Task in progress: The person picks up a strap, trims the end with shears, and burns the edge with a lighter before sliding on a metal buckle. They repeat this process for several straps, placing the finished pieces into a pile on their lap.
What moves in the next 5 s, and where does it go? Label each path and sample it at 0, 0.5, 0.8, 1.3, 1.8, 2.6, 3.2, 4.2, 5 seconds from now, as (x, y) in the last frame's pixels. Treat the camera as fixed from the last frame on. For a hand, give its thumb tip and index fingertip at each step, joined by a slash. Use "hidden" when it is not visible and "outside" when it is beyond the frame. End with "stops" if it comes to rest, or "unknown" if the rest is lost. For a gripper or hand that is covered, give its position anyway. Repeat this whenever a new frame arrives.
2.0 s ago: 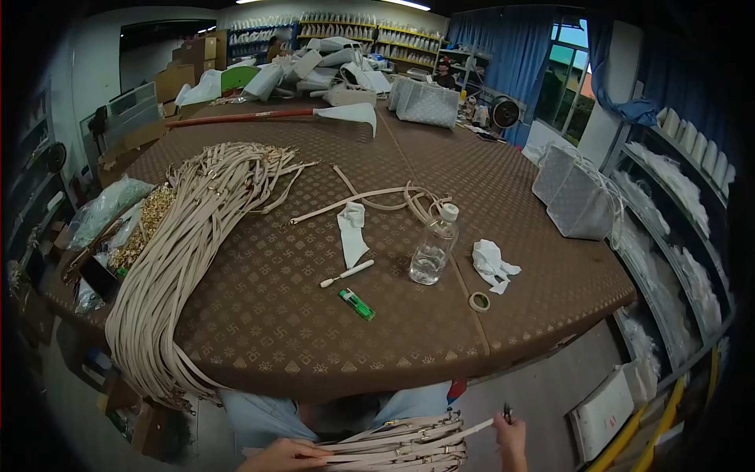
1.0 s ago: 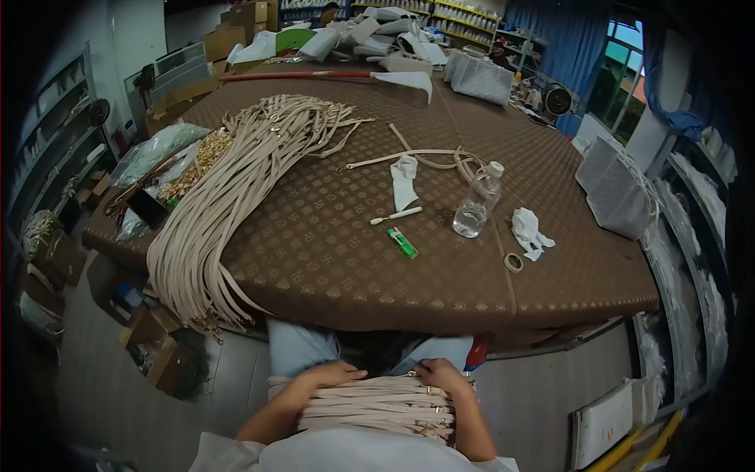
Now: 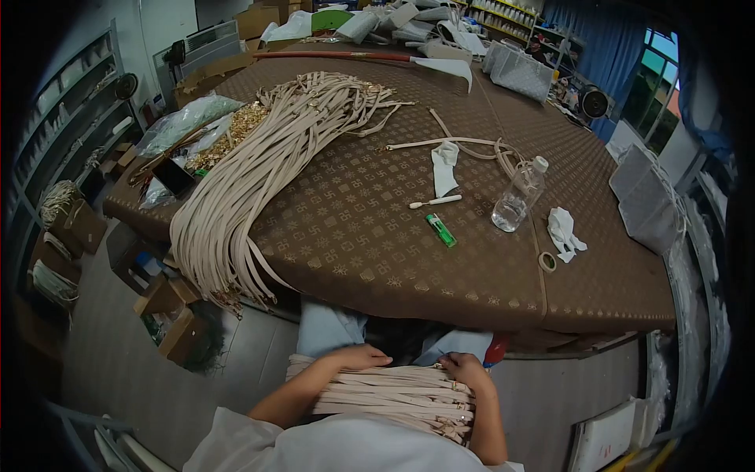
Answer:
black thread snips: (442, 361) (442, 359) (441, 358) (437, 352) (443, 351) (492, 245) (492, 244) (495, 247) (498, 249)
green lighter: (441, 230) (441, 230) (441, 230) (441, 230) (441, 230) (441, 230) (441, 230) (445, 239) (461, 203)
white swab stick: (435, 202) (435, 202) (435, 202) (435, 202) (435, 202) (435, 202) (435, 202) (462, 195) (457, 195)
beige strap with clasp: (446, 140) (446, 140) (446, 140) (446, 140) (446, 140) (446, 140) (454, 143) (477, 142) (477, 142)
left hand: (391, 361)/(384, 366) (390, 359)/(384, 364) (389, 360)/(385, 363) (386, 358)/(382, 358) (386, 349)/(381, 346) (393, 180)/(388, 146) (392, 156)/(394, 153) (454, 220)/(459, 182) (422, 155)/(408, 125)
right hand: (442, 360)/(445, 362) (441, 360)/(445, 360) (441, 359)/(445, 360) (437, 357)/(442, 357) (445, 355)/(448, 353) (499, 257)/(506, 243) stops

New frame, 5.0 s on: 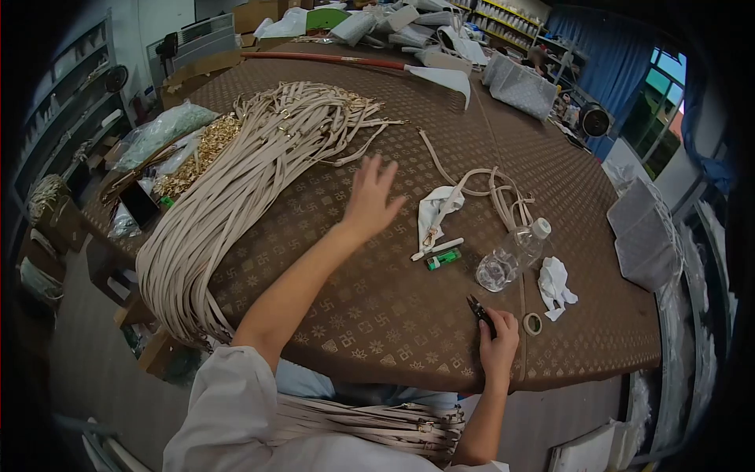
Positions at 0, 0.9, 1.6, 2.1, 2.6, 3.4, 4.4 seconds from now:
beige strap with gold buckle: hidden hidden (300, 215) (312, 233) (309, 303) (386, 286) (385, 288)
left hand: (402, 204)/(389, 166) (294, 227)/(279, 205) (285, 245)/(283, 237) (285, 263)/(285, 258) (297, 220)/(305, 220) (318, 393)/(324, 405) (338, 351)/(342, 371)
right hand: (485, 323)/(490, 311) (487, 323)/(492, 313) (487, 324)/(493, 317) (488, 323)/(493, 318) (323, 368)/(315, 379) (411, 231)/(395, 238) (346, 344)/(351, 350)

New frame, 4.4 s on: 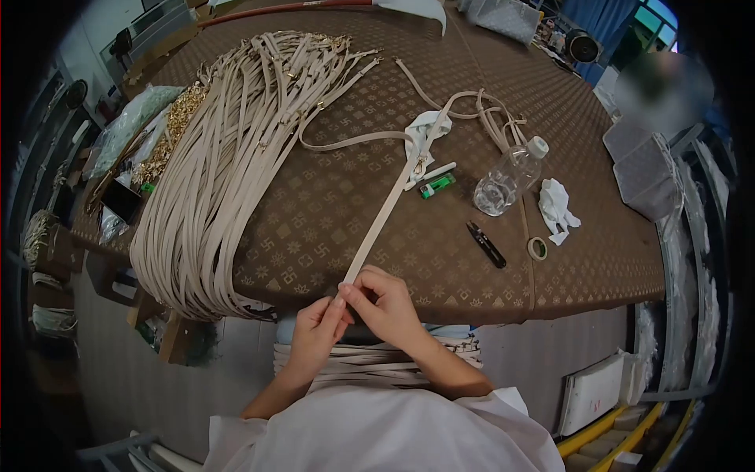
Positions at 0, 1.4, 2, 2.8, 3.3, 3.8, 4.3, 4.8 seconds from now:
black thread snips: (486, 244) (486, 244) (486, 244) (481, 245) (502, 247) (476, 273) (400, 317) (394, 317)
beige strap with gold buckle: (377, 224) (342, 239) (371, 271) (359, 212) (262, 228) (351, 234) (370, 251) (374, 260)
left hand: (339, 299)/(347, 319) (287, 298)/(299, 306) (348, 326)/(363, 315) (300, 282)/(313, 286) (253, 280)/(261, 282) (360, 300)/(369, 299) (365, 317)/(382, 305) (365, 323)/(382, 311)
right hand: (346, 290)/(352, 295) (457, 211)/(453, 201) (406, 279)/(403, 273) (480, 254)/(489, 249) (499, 253)/(502, 250) (484, 273)/(470, 257) (410, 324)/(417, 293) (398, 328)/(399, 301)

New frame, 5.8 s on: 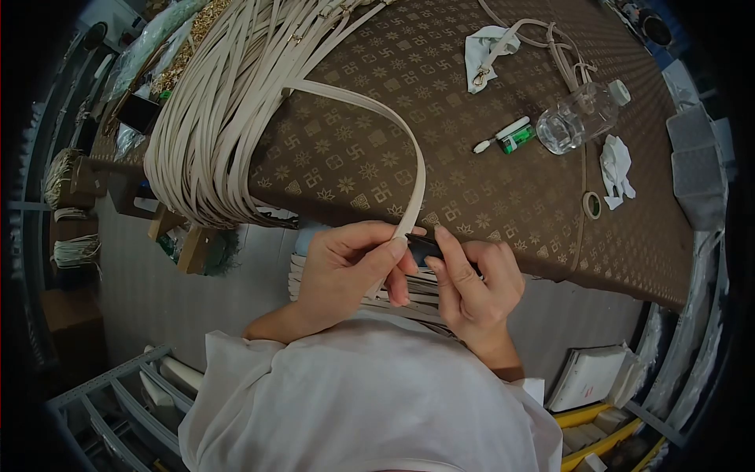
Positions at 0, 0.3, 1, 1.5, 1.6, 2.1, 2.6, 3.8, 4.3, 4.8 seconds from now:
black thread snips: (461, 237) (481, 231) (450, 170) (462, 155) (450, 137) (424, 245) (484, 207) (522, 230) (614, 325) (567, 269)
beige strap with gold buckle: (420, 171) (424, 169) (420, 190) (394, 159) (405, 185) (386, 202) (422, 224) (445, 229) (450, 312) hidden
left hand: (395, 245)/(418, 235) (398, 246)/(419, 239) (305, 269)/(323, 259) (337, 221)/(365, 210) (337, 275)/(362, 266) (384, 194)/(405, 182) (398, 248)/(416, 235) (420, 243)/(441, 244) (337, 292)/(352, 288) (271, 158)/(265, 150)

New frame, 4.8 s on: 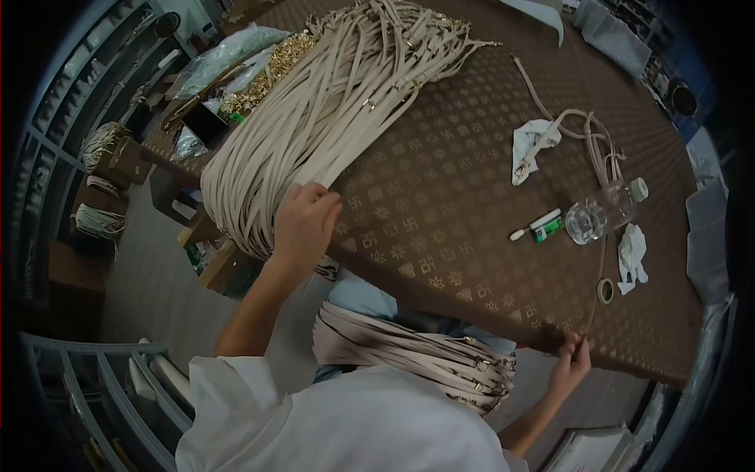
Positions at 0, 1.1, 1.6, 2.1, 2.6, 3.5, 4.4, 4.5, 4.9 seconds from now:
black thread snips: (574, 346) (545, 162) (407, 230) (461, 245) (426, 300) (423, 303) (541, 186) (502, 223) (426, 307)
beige strap with gold buckle: hidden (447, 222) (391, 229) (426, 240) (440, 244) (436, 243) (460, 257) (451, 259) (392, 238)
left hand: (340, 214)/(335, 205) (346, 307)/(351, 317) (361, 281)/(376, 289) (388, 304)/(411, 292) (399, 311)/(417, 290) (398, 313)/(416, 298) (313, 349)/(318, 347) (332, 307)/(346, 303) (408, 178)/(428, 184)
right hand: (571, 341)/(566, 338) (524, 155)/(520, 165) (393, 229)/(388, 236) (442, 254)/(439, 242) (431, 313)/(435, 283) (429, 312)/(433, 286) (517, 187)/(506, 197) (474, 226)/(462, 237) (403, 304)/(395, 310)

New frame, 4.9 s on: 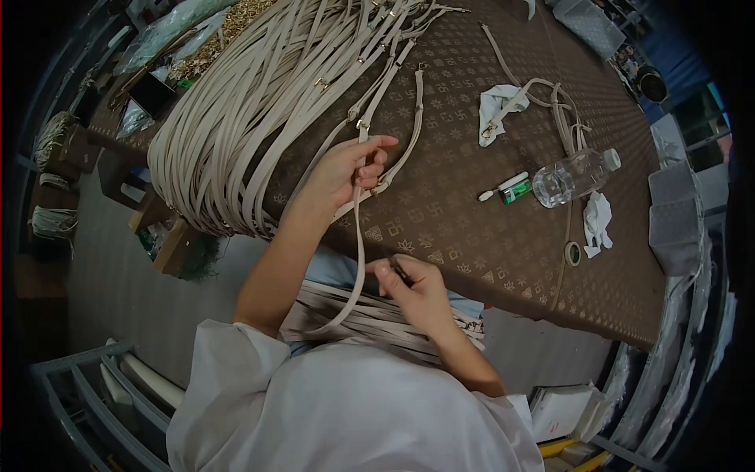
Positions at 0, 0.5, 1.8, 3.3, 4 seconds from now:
black thread snips: (401, 274) (398, 150) outside (437, 192) (435, 292)
beige strap with gold buckle: (357, 201) (344, 136) (415, 24) (414, 221) (430, 236)
beige strap with gold buckle: (388, 177) (382, 178) (447, 1) (408, 114) (408, 114)
left hand: (375, 137)/(395, 143) (356, 151)/(357, 152) (405, 45)/(401, 38) (386, 184)/(390, 183) (431, 248)/(443, 238)
right hand: (377, 272)/(367, 279) (395, 153)/(411, 160) outside (422, 207)/(431, 213) (411, 288)/(414, 284)

